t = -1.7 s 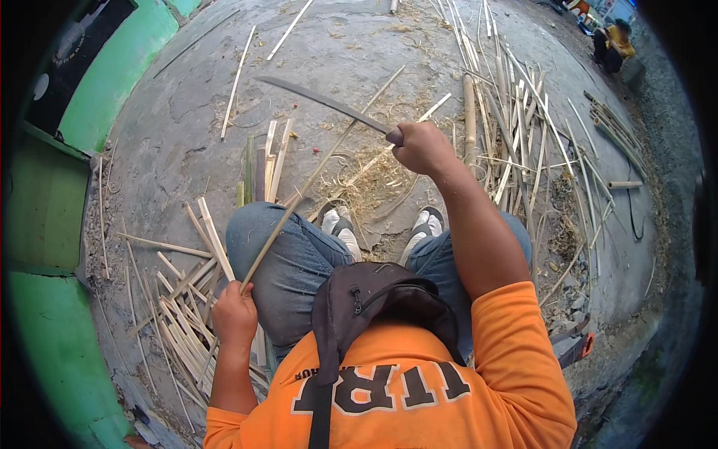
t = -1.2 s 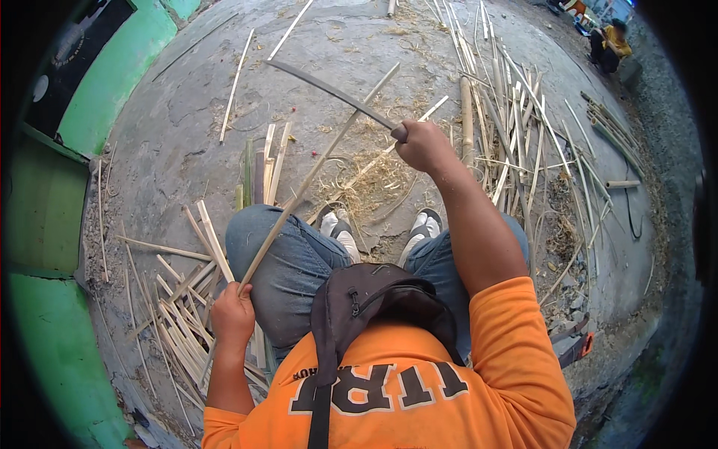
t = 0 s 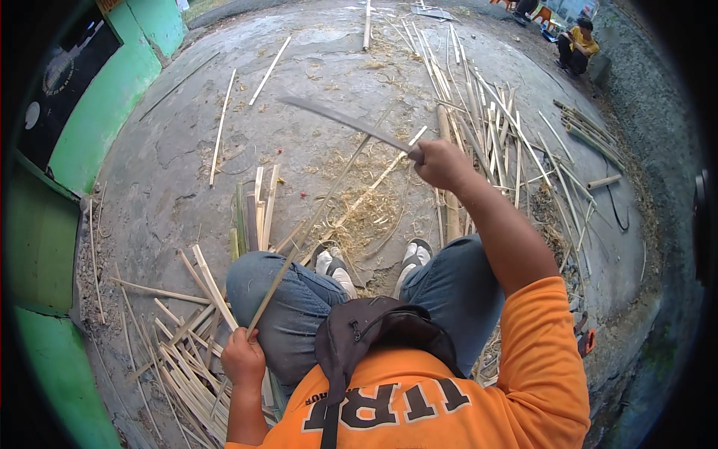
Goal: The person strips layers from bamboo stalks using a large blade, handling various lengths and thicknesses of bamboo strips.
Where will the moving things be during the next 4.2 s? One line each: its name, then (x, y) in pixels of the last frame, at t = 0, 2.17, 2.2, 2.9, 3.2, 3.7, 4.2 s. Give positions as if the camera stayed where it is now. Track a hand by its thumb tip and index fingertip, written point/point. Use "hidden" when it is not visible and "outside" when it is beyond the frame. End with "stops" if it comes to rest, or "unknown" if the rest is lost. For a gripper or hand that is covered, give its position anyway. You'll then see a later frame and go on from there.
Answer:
machete: (357, 125) (267, 218) (271, 220) (297, 155) (307, 138) (315, 130) (329, 122)
pale flat bamboo strip: (302, 239) (289, 218) (290, 222) stops
right hand: (416, 160)/(416, 159) (346, 203)/(347, 200) (350, 198)/(352, 196) (366, 174)/(372, 174) (374, 163)/(379, 167) (380, 158)/(382, 160) (388, 155)/(386, 157)

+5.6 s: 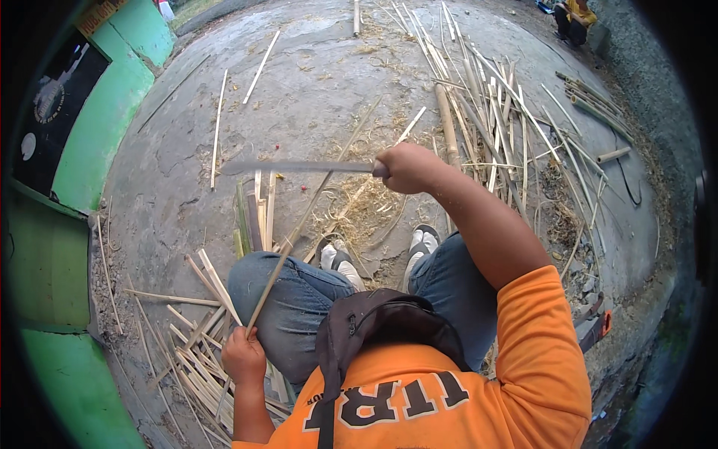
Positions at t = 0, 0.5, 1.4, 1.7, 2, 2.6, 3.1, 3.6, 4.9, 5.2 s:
machete: (312, 166) (333, 125) (265, 242) (263, 228) (248, 233) (229, 258) (246, 199) (269, 163) (297, 132) (264, 202)
pale flat bamboo strip: (296, 232) (300, 230) (258, 230) (259, 241) (260, 242) (269, 237) (273, 222) (277, 219) (280, 216) (280, 211)
right hand: (391, 167)/(388, 165) (407, 149)/(406, 146) (347, 224)/(350, 217) (346, 221)/(345, 217) (326, 218)/(329, 214) (313, 228)/(314, 226) (326, 205)/(331, 202) (345, 179)/(349, 183) (369, 165)/(369, 164) (359, 187)/(359, 186)

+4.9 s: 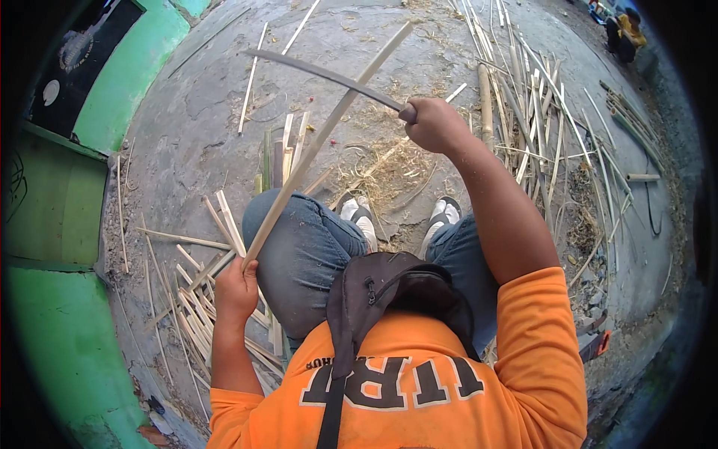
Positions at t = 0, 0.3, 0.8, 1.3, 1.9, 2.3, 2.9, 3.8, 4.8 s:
machete: (337, 79) (294, 142) (286, 155) (312, 136) (291, 157) (346, 98) (354, 79) (351, 80) (514, 60)
pale flat bamboo strip: (307, 159) (308, 153) (308, 160) (299, 173) (311, 164) (317, 166) (319, 162) (317, 155) (214, 268)
left hand: (256, 257)/(251, 266) (256, 259)/(250, 267) (252, 259)/(248, 267) (254, 250)/(249, 260) (251, 259)/(244, 266) (249, 261)/(242, 266) (251, 259)/(244, 265) (249, 259)/(245, 262) (221, 317)/(220, 324)
right hand: (405, 120)/(405, 120) (393, 140)/(392, 139) (378, 147)/(382, 149) (393, 147)/(390, 145) (377, 152)/(381, 151) (410, 133)/(408, 131) (417, 120)/(417, 118) (431, 110)/(432, 110) (493, 94)/(497, 105)

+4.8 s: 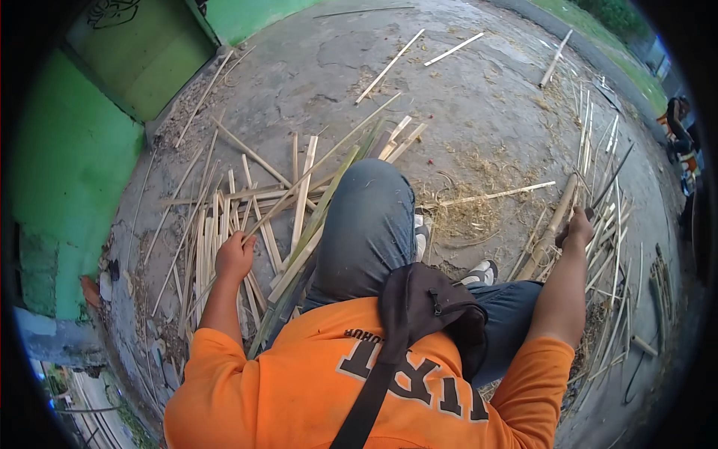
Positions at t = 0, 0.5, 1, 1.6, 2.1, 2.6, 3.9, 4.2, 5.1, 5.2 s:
machete: (607, 187) (601, 183) (629, 221) (500, 362) (506, 349) (497, 339) (538, 332) (551, 341) (545, 346) (546, 354)
pale flat bamboo strip: (294, 187) (262, 186) stops
long gray-brown bamboo strip: (544, 341) (544, 341) (544, 341) (544, 341) (544, 341) (544, 341) (544, 341) (554, 314) (549, 310) (554, 314)
left hand: (256, 234)/(249, 238) (221, 273)/(205, 262) (272, 301)/(270, 303) (301, 234)/(299, 237) (311, 244)/(307, 246) (309, 245)/(304, 246) (316, 226)/(309, 227) (290, 238)/(284, 240) (288, 233)/(284, 235) (286, 225)/(283, 227)
right hand: (578, 204)/(576, 214) (576, 195)/(575, 206) (604, 248)/(602, 258) (457, 392)/(460, 394) (474, 372)/(474, 378) (465, 367)/(467, 371) (524, 357)/(528, 362) (529, 366)/(535, 369) (514, 385)/(517, 386) (518, 393)/(521, 395)

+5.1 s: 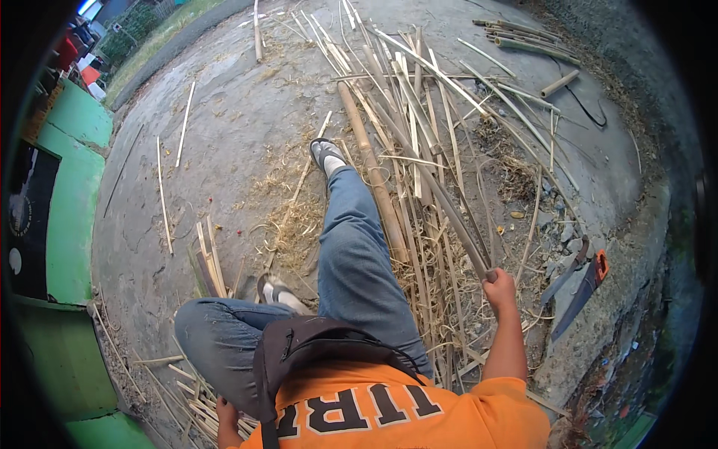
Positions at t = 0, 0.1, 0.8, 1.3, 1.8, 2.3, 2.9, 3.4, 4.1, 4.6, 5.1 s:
machete: (471, 222) (478, 230) (508, 149) (395, 176) (446, 56) (590, 57) (244, 151) (305, 147) (331, 116) (170, 267) (192, 260)
long gray-brown bamboo strip: (440, 196) (445, 196) (417, 139) (267, 236) (268, 281) (229, 240) (179, 222) (168, 233) (173, 248) (199, 250) (217, 265)
left hand: (231, 388)/(232, 390) (226, 384)/(227, 386) (176, 276)/(169, 268) (158, 234)/(130, 212) (161, 305)/(144, 290) (190, 360)/(185, 365) (181, 366)/(190, 373) (184, 374)/(193, 382) (182, 374)/(189, 384) (208, 378)/(226, 387) (223, 388)/(233, 400)
right hand: (487, 278)/(492, 273) (496, 284)/(502, 279) (523, 270)/(532, 260) (475, 327)/(477, 305) (522, 272)/(524, 255) (575, 249)/(582, 240) (330, 210)/(355, 199) (362, 196)/(376, 183) (355, 178)/(371, 174) (237, 258)/(244, 244) (247, 253)/(252, 248)

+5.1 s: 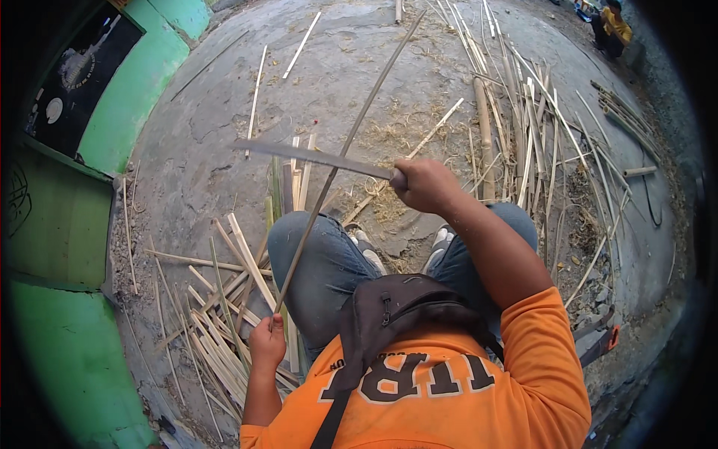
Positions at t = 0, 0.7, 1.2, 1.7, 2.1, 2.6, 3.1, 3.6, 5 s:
machete: (325, 159) (305, 183) (304, 183) (302, 178) (343, 118) (340, 113) (350, 108) (358, 93) (290, 167)
long gray-brown bamboo strip: (330, 180) (325, 201) (325, 202) (322, 201) (325, 201) (327, 197) (330, 194) (333, 187) (339, 146)
left hand: (280, 312)/(276, 329) (282, 310)/(275, 329) (283, 309)/(275, 326) (282, 307)/(274, 325) (280, 306)/(271, 324) (280, 305)/(271, 322) (278, 305)/(269, 321) (275, 302)/(266, 318) (273, 305)/(278, 320)
right hand: (398, 179)/(403, 177) (385, 191)/(387, 190) (383, 187)/(388, 187) (378, 188)/(384, 188) (402, 151)/(408, 155) (397, 152)/(402, 158) (407, 143)/(410, 149) (414, 139)/(418, 143) (372, 161)/(377, 158)

